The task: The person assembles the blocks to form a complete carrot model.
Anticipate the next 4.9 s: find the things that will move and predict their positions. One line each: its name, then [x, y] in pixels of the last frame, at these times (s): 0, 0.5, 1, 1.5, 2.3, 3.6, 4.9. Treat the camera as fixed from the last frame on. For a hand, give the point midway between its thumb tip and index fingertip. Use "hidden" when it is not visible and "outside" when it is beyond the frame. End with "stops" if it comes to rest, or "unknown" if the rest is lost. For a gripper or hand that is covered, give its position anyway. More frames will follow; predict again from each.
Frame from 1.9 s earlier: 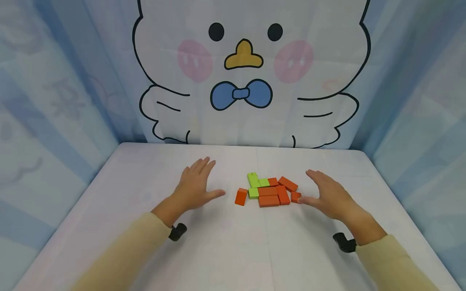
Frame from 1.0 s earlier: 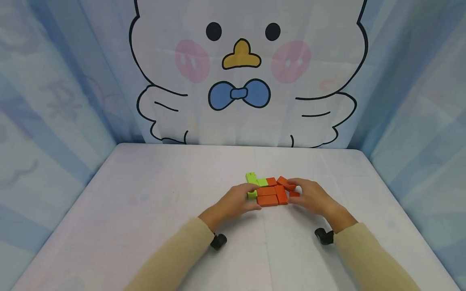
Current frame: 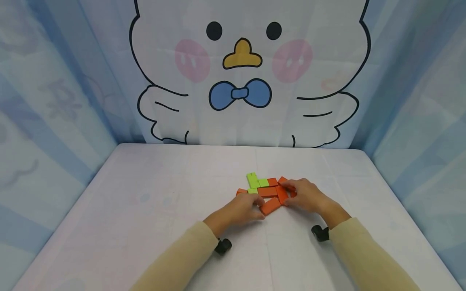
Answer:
long orange block: [270, 207] [273, 216] [276, 222] [280, 231] [276, 222] stops
long orange block: [282, 195] [284, 202] [288, 209] [290, 212] [287, 223] stops
long orange block: [284, 181] [284, 181] [284, 181] [284, 181] [284, 181] [289, 184] [298, 197]
left hand: [266, 212] [271, 214] [277, 221] [281, 228] [278, 221] stops
right hand: [282, 192] [284, 200] [289, 206] [291, 209] [287, 220] [290, 182] [297, 195]

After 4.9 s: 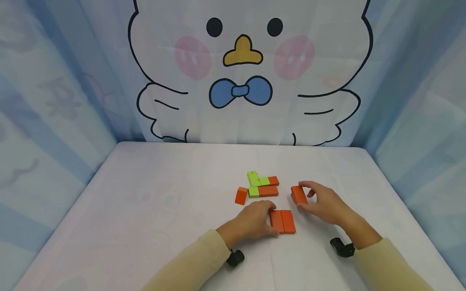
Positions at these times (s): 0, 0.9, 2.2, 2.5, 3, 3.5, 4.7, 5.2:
long orange block: [277, 221] [287, 225] [294, 232] stops
long orange block: [288, 221] [299, 225] [306, 231] stops
long orange block: [299, 196] [310, 225] [318, 229] stops
long green block: [254, 179] [254, 179] [254, 179] [255, 179] [255, 180] [251, 183] [300, 209] [302, 212]
left hand: [279, 220] [289, 226] [265, 184] [253, 177] [256, 179] [251, 180] [295, 207] [298, 209]
right hand: [298, 194] [307, 223] [313, 227] stops

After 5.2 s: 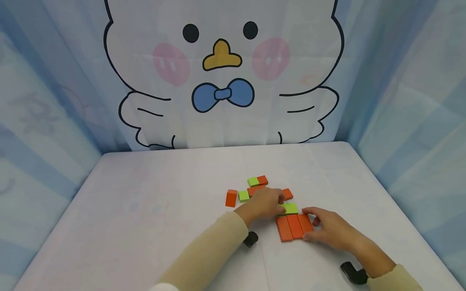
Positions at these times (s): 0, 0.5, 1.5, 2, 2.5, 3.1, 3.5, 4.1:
small green square block: [243, 196] [243, 196] [243, 196] [243, 196] [244, 192] [245, 199] [246, 202] [261, 206]
left hand: [286, 206] [288, 207] [290, 208] [279, 200] [251, 192] [247, 197] [247, 199] [260, 203]

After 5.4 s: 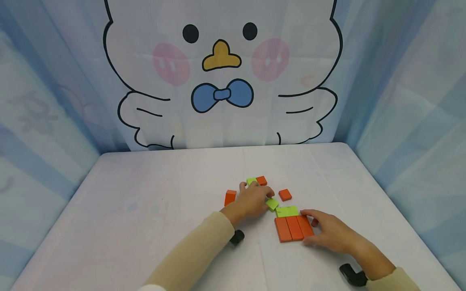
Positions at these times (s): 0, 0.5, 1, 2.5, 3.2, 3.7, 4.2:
left hand: [271, 200] [275, 202] [275, 200] [250, 179] [255, 180] [253, 180] [251, 181]

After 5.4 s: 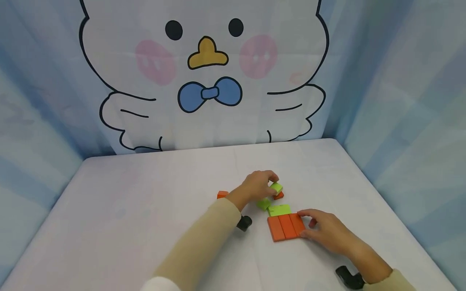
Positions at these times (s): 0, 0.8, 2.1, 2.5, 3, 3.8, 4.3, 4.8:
small green square block: [277, 188] [290, 194] [278, 193] [280, 194] [283, 195] [290, 200] stops
left hand: [278, 186] [293, 192] [276, 189] [279, 189] [282, 191] [290, 195] stops

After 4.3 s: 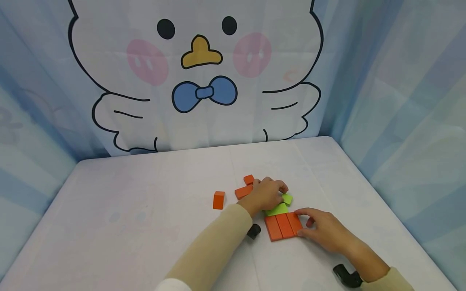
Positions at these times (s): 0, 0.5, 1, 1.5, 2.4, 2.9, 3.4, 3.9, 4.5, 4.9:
left hand: [286, 194] [285, 195] [284, 193] [262, 185] [245, 191] [245, 191] [250, 179] [251, 180] [246, 180] [249, 183]

